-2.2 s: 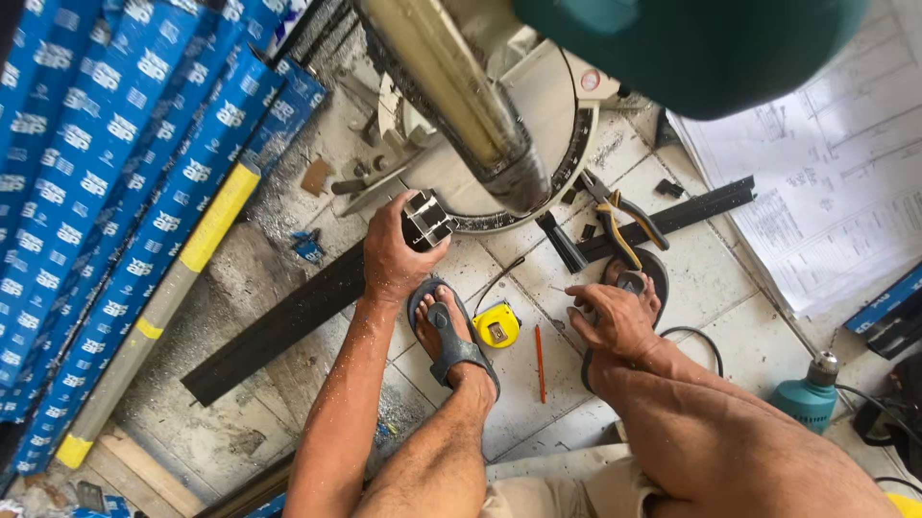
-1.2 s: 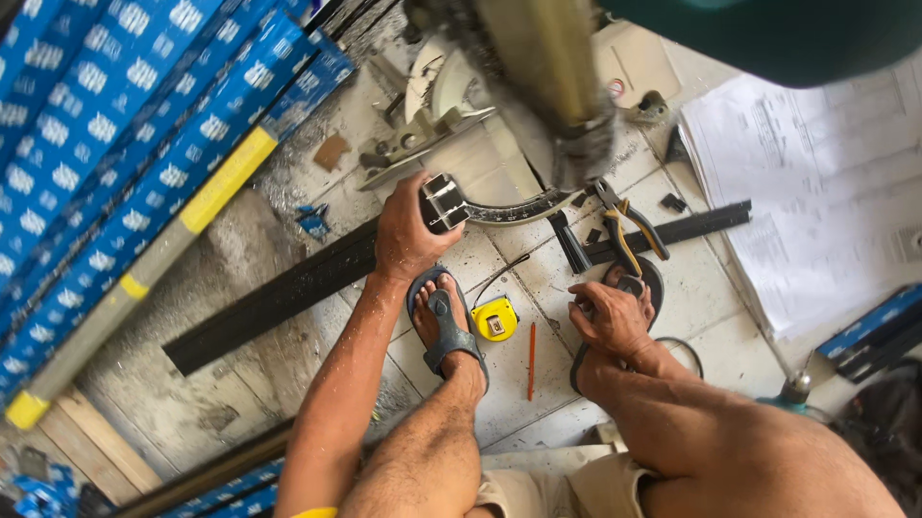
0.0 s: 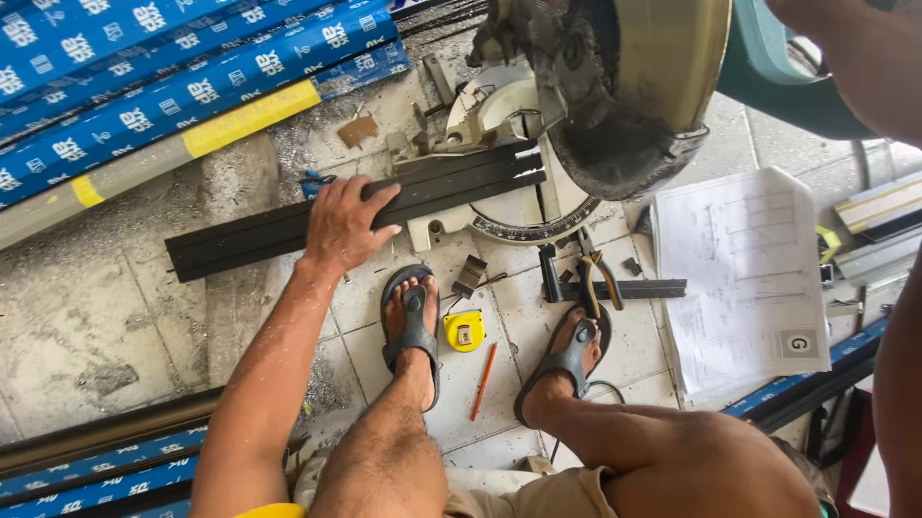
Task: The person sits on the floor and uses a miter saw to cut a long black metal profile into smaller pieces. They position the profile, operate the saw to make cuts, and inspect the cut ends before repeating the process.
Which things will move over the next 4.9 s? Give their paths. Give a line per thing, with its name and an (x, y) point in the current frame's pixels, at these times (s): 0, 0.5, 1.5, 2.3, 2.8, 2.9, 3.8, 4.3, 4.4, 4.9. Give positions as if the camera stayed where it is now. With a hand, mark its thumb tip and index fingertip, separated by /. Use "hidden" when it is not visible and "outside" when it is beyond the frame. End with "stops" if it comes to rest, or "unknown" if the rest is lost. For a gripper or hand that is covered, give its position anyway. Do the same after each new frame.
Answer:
long black metal profile: (356, 210) (371, 196) stops
Makita miter saw with teal handle: (634, 89) (638, 88) (609, 121) stops
left hand: (395, 230)/(396, 187) (420, 212)/(418, 167) stops
right hand: outside/(813, 54) (765, 95)/outside (693, 207)/(799, 124) (690, 207)/(791, 130) (688, 207)/(793, 131) (688, 207)/(792, 132) (687, 208)/(791, 130) (688, 206)/(793, 130) (687, 206)/(791, 131) (685, 210)/(788, 135)

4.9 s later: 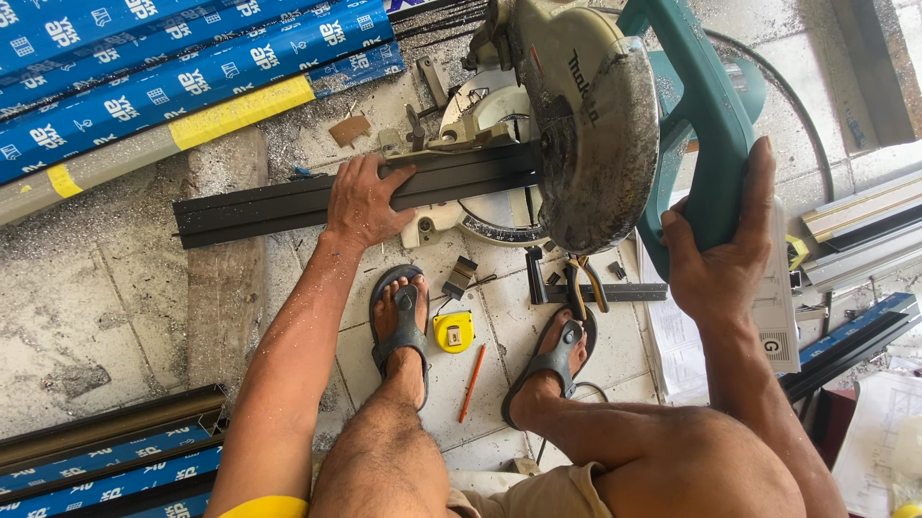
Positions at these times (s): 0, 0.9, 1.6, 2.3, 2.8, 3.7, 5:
long black metal profile: (362, 193) (362, 193) (362, 195) (345, 196) stops
left hand: (412, 208)/(413, 168) (413, 208)/(413, 167) (411, 208)/(412, 166) (387, 217)/(386, 174) (401, 215)/(402, 171) stops
right hand: (673, 213)/(769, 144) (665, 221)/(760, 159) (664, 223)/(754, 163) (667, 217)/(764, 154) (667, 219)/(759, 157) stops

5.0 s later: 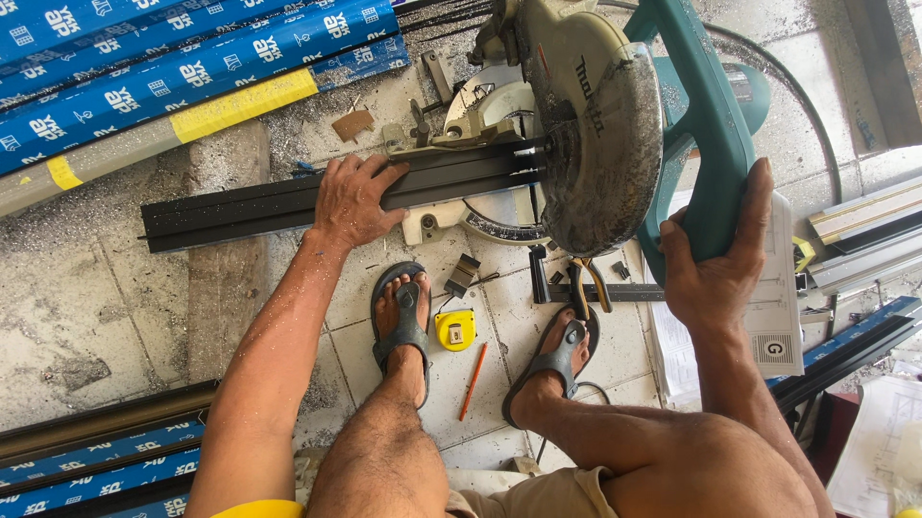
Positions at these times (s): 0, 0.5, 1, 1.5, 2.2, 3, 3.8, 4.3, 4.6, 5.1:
long black metal profile: (347, 193) (347, 193) (347, 193) (347, 192) (348, 193) (334, 195) (296, 232) (309, 227) (315, 223) (324, 223)
short black profile offcut: (462, 275) (462, 275) (462, 275) (462, 275) (462, 275) (462, 275) (462, 275) (462, 275) (473, 280) (486, 210)
Makita miter saw with teal handle: (601, 132) (602, 132) (602, 132) (602, 131) (601, 131) (603, 126) (614, 118) stops
left hand: (405, 214)/(405, 167) (404, 214)/(406, 166) (405, 214)/(407, 167) (406, 215)/(408, 167) (407, 215)/(409, 167) (396, 214)/(398, 168) (396, 259)/(386, 205) (442, 242)/(430, 187) (445, 239)/(433, 184) (487, 242)/(481, 166)
right hand: (672, 224)/(769, 164) (672, 222)/(768, 164) (672, 224)/(768, 164) (672, 224)/(768, 164) (671, 224)/(767, 164) (681, 215)/(786, 145) (721, 215)/(766, 190) (474, 309)/(469, 262) (479, 301)/(469, 249) (498, 236)/(495, 179)

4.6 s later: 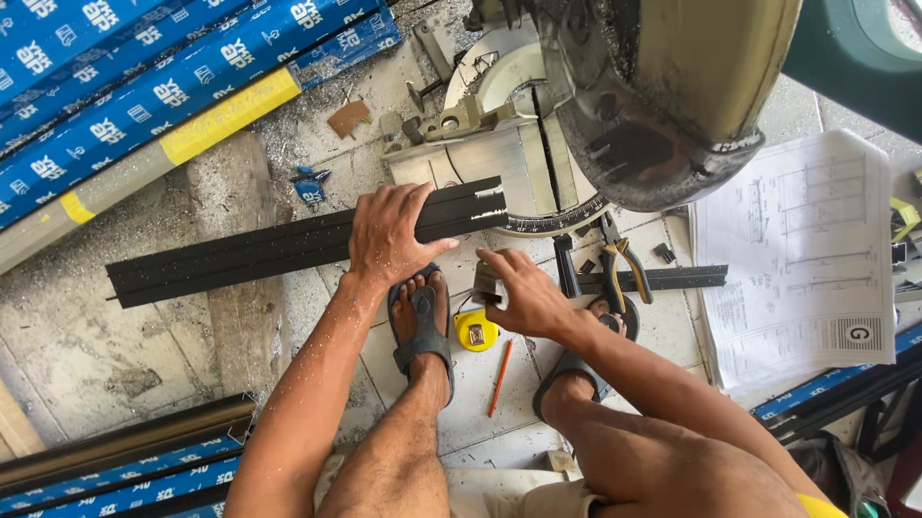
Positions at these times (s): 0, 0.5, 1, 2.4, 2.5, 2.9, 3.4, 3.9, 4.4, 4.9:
long black metal profile: (308, 243) (316, 245) (319, 241) (343, 236) (344, 233) (346, 234) (350, 232) (348, 237) (320, 245) (291, 256)
short black profile offcut: (488, 283) (495, 209) (492, 203) (498, 206) (497, 205) (497, 205) (501, 202) (501, 205) (493, 214) (507, 319)
left hand: (452, 244)/(432, 186) (499, 244)/(483, 162) (491, 230)/(478, 156) (494, 229)/(492, 161) (495, 229)/(493, 160) (495, 227)/(494, 164) (500, 227)/(494, 166) (501, 228)/(494, 168) (502, 240)/(497, 183) (447, 286)/(446, 258)
right hand: (494, 308)/(481, 251) (509, 239)/(499, 175) (500, 233)/(490, 171) (521, 269)/(542, 206) (521, 269)/(537, 211) (523, 267)/(536, 212) (551, 323)/(542, 303) (568, 317)/(565, 307) (594, 315)/(595, 304) outside

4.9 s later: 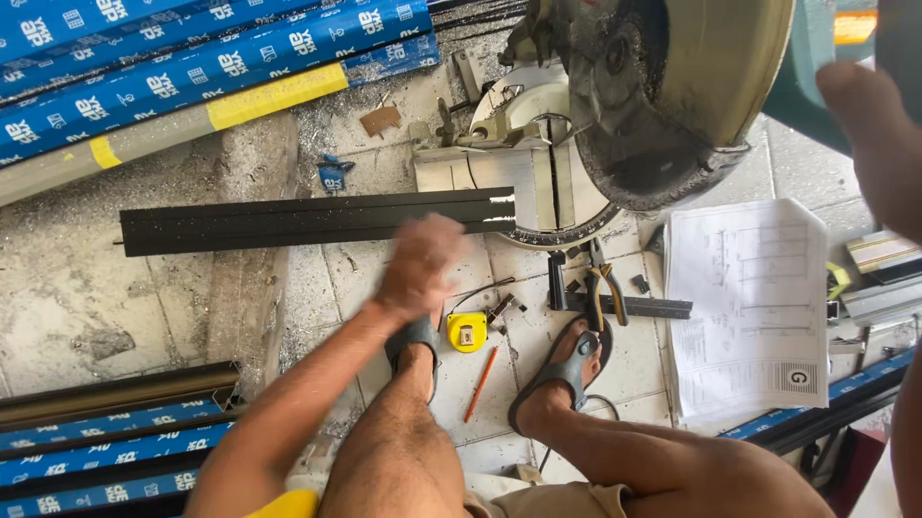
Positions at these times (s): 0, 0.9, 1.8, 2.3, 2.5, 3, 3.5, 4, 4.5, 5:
long black metal profile: (320, 222) (385, 180) stops
Makita miter saw with teal handle: (655, 89) (677, 90) (643, 122) (639, 122) stops
left hand: (456, 274)/(463, 244) (439, 206)/(450, 153) stops
right hand: (844, 59)/(830, 56) (788, 153)/outside (720, 218)/(835, 142) (718, 221)/(832, 147) (719, 221)/(831, 148) (716, 222)/(831, 151) (714, 223)/(826, 151) (714, 223)/(826, 152) (713, 225)/(824, 152) (707, 227)/(816, 159)

